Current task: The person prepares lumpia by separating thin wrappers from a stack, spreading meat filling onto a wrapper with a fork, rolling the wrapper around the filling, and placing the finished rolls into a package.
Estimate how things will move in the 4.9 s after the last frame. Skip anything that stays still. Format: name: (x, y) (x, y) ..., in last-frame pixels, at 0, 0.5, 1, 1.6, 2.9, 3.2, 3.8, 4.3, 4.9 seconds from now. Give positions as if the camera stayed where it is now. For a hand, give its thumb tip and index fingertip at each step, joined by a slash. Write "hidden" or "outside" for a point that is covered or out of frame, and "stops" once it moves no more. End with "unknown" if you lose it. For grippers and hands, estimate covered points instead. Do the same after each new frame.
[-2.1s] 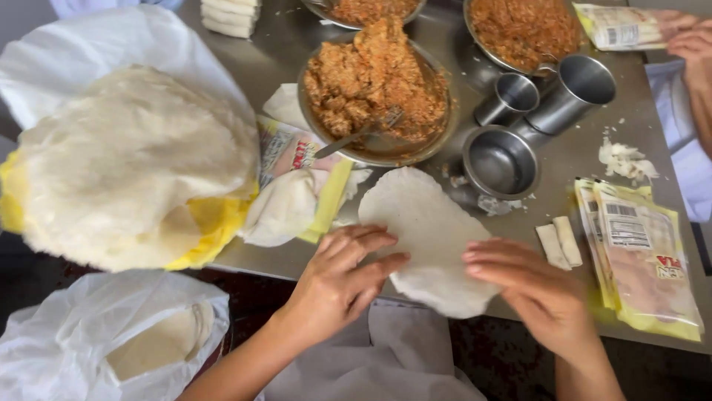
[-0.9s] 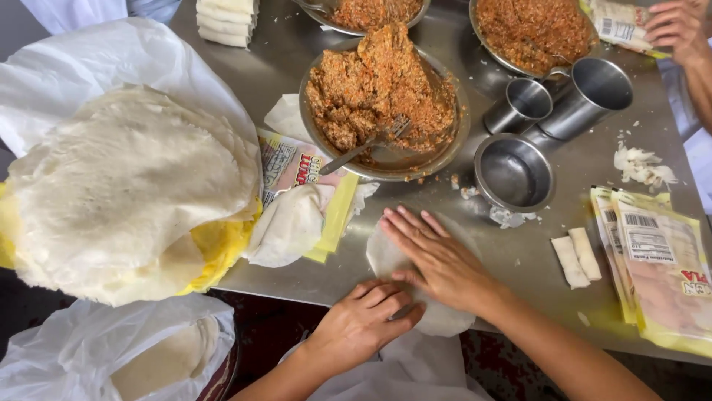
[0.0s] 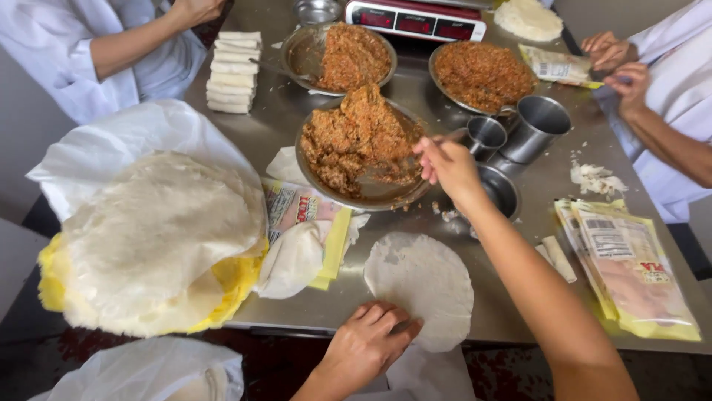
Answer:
thin white lumpia wrapper: (421, 290) (419, 287) (419, 286) (423, 283) (423, 254) (428, 266) (414, 259) (431, 255) (427, 251)
metal fork: (421, 153) (399, 171) (426, 173) (520, 287) (384, 199) stops
left hand: (406, 331)/(419, 322) (408, 329)/(417, 322) (408, 330)/(417, 320) (398, 328)/(415, 330) (429, 286)/(429, 270) (418, 292)/(426, 288) (371, 287)/(385, 279) (425, 291)/(428, 274) (414, 280)/(422, 275)
right hand: (428, 143)/(416, 150) (416, 176)/(411, 174) (432, 172)/(423, 171) (520, 283)/(515, 281) (432, 286)/(426, 265) (460, 298)/(452, 287) (440, 291)/(429, 278) (445, 291)/(434, 277) (441, 281)/(427, 272)

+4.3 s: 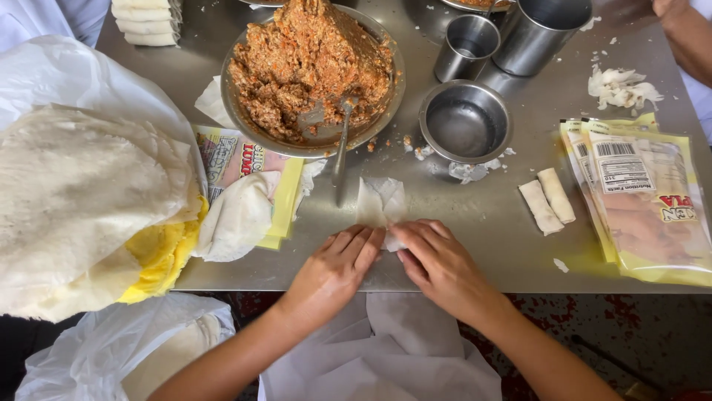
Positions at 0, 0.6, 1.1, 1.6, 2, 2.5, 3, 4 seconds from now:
thin white lumpia wrapper: (382, 212) (381, 204) (379, 209) (382, 194) (385, 209) (458, 233) (504, 209) (504, 209)
thin white lumpia wrapper: hidden hidden hidden hidden hidden hidden (29, 187) (397, 227)
left hand: (379, 251)/(382, 233) (367, 239)/(378, 233) (374, 209)/(375, 210) (368, 201)/(373, 200) (370, 222)/(381, 200) (277, 238)/(273, 239) (22, 228)/(31, 198) (298, 247)/(316, 240)
right hand: (404, 249)/(391, 234) (405, 235)/(387, 227) (398, 207)/(390, 201) (402, 199)/(393, 193) (394, 216)/(392, 201) (480, 246)/(468, 228) (504, 254)/(498, 235) (482, 193)/(470, 186)

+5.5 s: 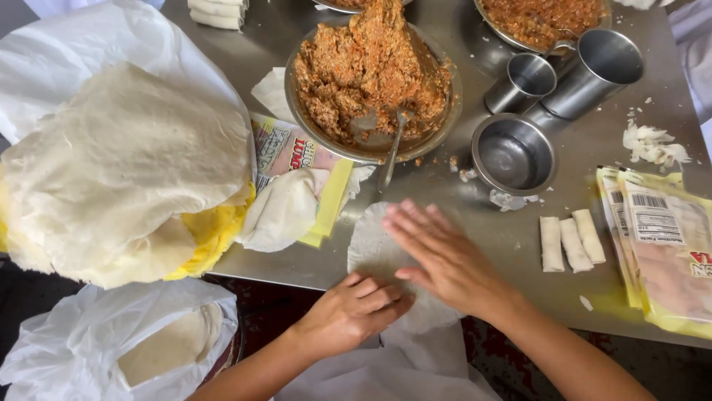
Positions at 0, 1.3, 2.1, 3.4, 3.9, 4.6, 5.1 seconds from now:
thin white lumpia wrapper: (398, 265) (407, 268) (412, 258) (415, 242) (422, 247) (412, 244) (431, 237)
metal fork: (394, 148) (406, 119) (506, 258) (358, 144) stops
left hand: (391, 303)/(412, 295) (394, 308)/(404, 304) (384, 297)/(394, 307) (403, 228)/(406, 216) (399, 275)/(411, 271) (377, 271)/(381, 268) (401, 278)/(427, 266)
right hand: (405, 261)/(395, 210) (408, 109)/(397, 115) (524, 256)/(512, 251) (428, 233)/(416, 217) (461, 280)/(447, 268) (425, 277)/(420, 265) (444, 281)/(432, 253)

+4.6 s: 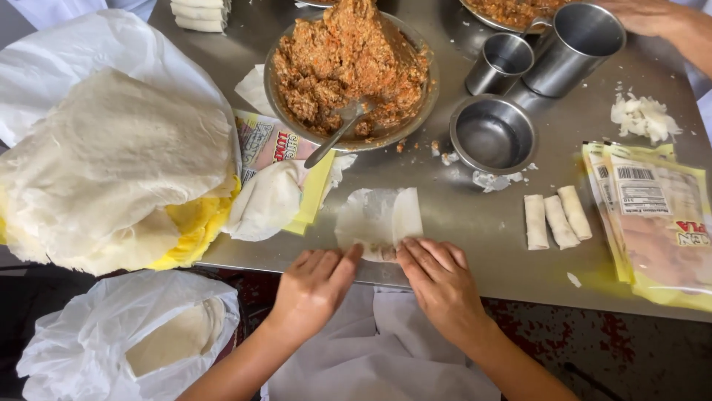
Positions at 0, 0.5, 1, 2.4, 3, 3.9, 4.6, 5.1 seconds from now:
thin white lumpia wrapper: (379, 225) (398, 219) (396, 205) (398, 214) (556, 208) (552, 215) stops
thin white lumpia wrapper: hidden hidden hidden hidden (95, 155) (133, 143) (394, 242) (387, 239)
left hand: (353, 256)/(356, 252) (378, 262)/(401, 248) (387, 244)/(396, 239) (385, 226)/(394, 209) (207, 184)/(176, 148) (144, 117)/(146, 90) (341, 257)/(363, 246) (359, 278)/(382, 273)
right hand: (403, 261)/(397, 248) (423, 263)/(408, 236) (414, 244)/(401, 235) (403, 223)/(400, 206) (556, 217)/(572, 198) (458, 248)/(452, 216) (432, 288)/(415, 240) (409, 227)/(407, 175)

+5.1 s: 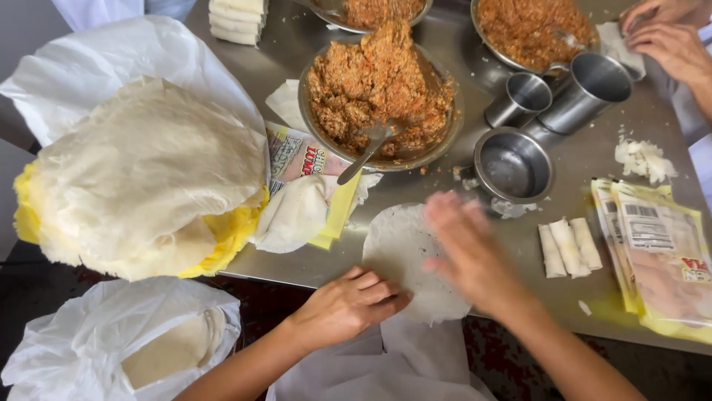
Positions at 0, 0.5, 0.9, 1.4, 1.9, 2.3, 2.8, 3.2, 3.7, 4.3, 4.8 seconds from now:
metal fork: (366, 155) (366, 155) (438, 107) (403, 114) (483, 100) (418, 136) (453, 107) (410, 113) (443, 128) (445, 128) (536, 257)
right hand: (435, 252)/(435, 201) (352, 208)/(335, 180) (438, 121)/(428, 115) (400, 109)/(390, 113) (477, 98)/(465, 105) (416, 133)/(404, 138) (447, 106)/(435, 124) (409, 111)/(397, 113) (446, 123)/(434, 128) (464, 127)/(457, 122) (528, 262)/(513, 255)

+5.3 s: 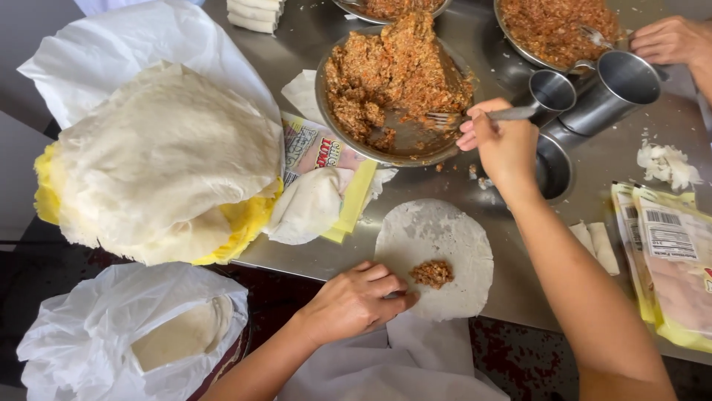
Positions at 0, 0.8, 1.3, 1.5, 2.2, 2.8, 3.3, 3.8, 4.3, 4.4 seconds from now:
thin white lumpia wrapper: (434, 258) (437, 257) (438, 257) (439, 257) (441, 237) (442, 248) (430, 243) (447, 248) stops
metal fork: (484, 116) (510, 180) (508, 273) (534, 265) (381, 139) stops
left hand: (403, 298)/(411, 300) (404, 298)/(410, 300) (393, 295)/(409, 302) (396, 297)/(404, 305) (428, 232)/(427, 226) (431, 283)/(459, 266) (397, 265)/(411, 259) (437, 280)/(449, 265) (434, 271)/(447, 270) (430, 269)/(442, 273)
right hand: (481, 115)/(471, 119) (520, 172)/(508, 174) (514, 275)/(499, 268) (518, 265)/(503, 257) (449, 212)/(438, 193) (485, 291)/(478, 266) (457, 280)/(443, 262) (510, 183)/(517, 181) (462, 283)/(452, 247) (465, 281)/(451, 257)

